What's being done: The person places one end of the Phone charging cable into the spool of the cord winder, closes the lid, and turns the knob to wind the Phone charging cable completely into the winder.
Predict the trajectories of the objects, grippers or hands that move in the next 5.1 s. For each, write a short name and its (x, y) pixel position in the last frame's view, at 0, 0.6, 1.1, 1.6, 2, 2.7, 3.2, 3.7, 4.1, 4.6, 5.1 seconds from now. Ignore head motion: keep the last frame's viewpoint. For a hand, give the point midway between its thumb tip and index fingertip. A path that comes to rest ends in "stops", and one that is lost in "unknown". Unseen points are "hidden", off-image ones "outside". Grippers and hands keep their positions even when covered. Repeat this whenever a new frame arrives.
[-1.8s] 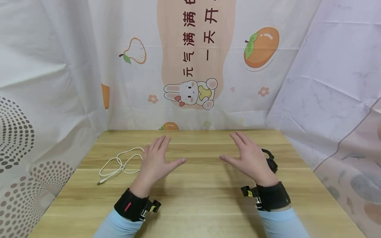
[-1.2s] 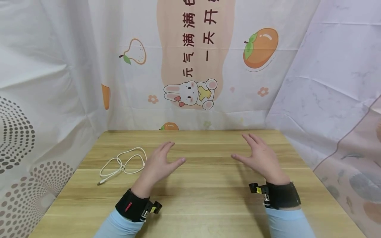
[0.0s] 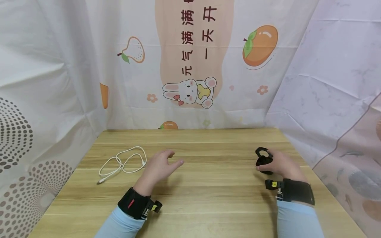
black cord winder with hinged lid: (264, 162) (263, 162) (263, 162) (264, 162) (264, 161) (261, 155) (252, 152) (241, 152) (230, 155) (214, 161) (201, 169)
left hand: (182, 158) (181, 160) (180, 161) (185, 162) (197, 162) (204, 162) (201, 162) (194, 161) (189, 163) (185, 168) (183, 173)
right hand: (267, 161) (268, 163) (269, 164) (270, 165) (270, 164) (266, 158) (255, 155) (244, 156) (233, 159) (217, 167) (204, 177)

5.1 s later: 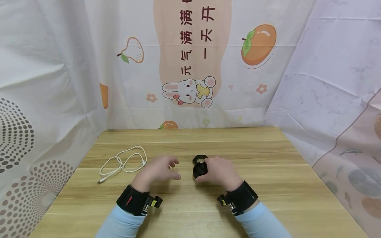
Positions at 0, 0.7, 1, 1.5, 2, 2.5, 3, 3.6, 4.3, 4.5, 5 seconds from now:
left hand: (183, 172) (182, 174) (181, 172) (185, 163) (194, 164) (198, 170) (200, 176) (199, 177) (198, 179) (197, 176) (200, 175)
right hand: (204, 176) (199, 182) (199, 174) (204, 167) (204, 172) (204, 176) stops

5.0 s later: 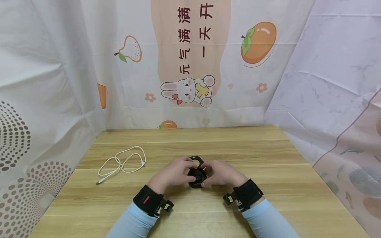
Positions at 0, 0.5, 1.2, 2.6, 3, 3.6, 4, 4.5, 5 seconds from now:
left hand: (199, 175) (200, 177) (200, 179) (198, 170) (194, 163) (188, 157) (176, 153) (159, 152) (149, 154)
right hand: (204, 178) (203, 177) (203, 178) (203, 178) (204, 178) (204, 173) (205, 165) (200, 159) (190, 158)

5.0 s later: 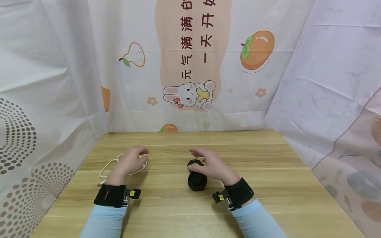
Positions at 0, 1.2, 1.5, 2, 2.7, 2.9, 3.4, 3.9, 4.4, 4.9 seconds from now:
white phone charging cable: (117, 161) (115, 163) (116, 164) (145, 170) (151, 166) (158, 169) (172, 171) (177, 172) (177, 170) (176, 152)
left hand: (150, 156) (143, 169) (142, 168) (138, 157) (155, 149) (163, 151) (178, 158) (185, 164) (182, 161) (170, 156)
right hand: (191, 160) (179, 164) (181, 164) (182, 163) (185, 159) (185, 159) (185, 161) (187, 167) (192, 165) (208, 158)

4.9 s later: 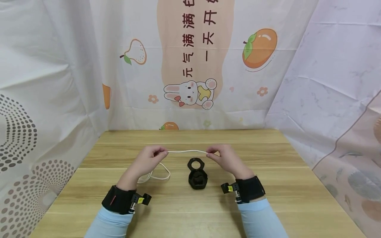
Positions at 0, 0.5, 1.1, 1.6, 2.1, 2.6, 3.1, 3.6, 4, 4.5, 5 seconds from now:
white phone charging cable: (179, 152) (184, 149) (185, 158) (185, 152) (187, 146) (189, 148) (191, 144) (188, 143) (189, 144) (184, 145) (174, 175)
left hand: (171, 155) (179, 154) (187, 161) (171, 159) (157, 155) (156, 157) (141, 153) (121, 150) (121, 151) (122, 151) (125, 155)
right hand: (209, 157) (205, 154) (195, 161) (211, 153) (231, 146) (236, 145) (256, 142) (268, 141) (266, 143) (257, 141) (237, 141)

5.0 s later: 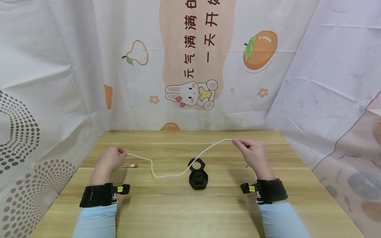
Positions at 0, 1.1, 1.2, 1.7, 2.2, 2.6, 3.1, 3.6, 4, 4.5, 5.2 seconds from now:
white phone charging cable: (176, 175) (187, 180) (187, 180) (188, 152) (188, 150) (193, 157) (195, 161) (195, 163) (196, 169) (196, 174) (196, 176)
left hand: (126, 155) (192, 166) (193, 168) (183, 158) (180, 156) (188, 161) (191, 164) (188, 166) (186, 172) (188, 177) (186, 182)
right hand: (237, 142) (210, 150) (210, 150) (213, 151) (221, 154) (213, 158) (212, 161) (217, 164) (218, 169) (218, 174) (217, 178)

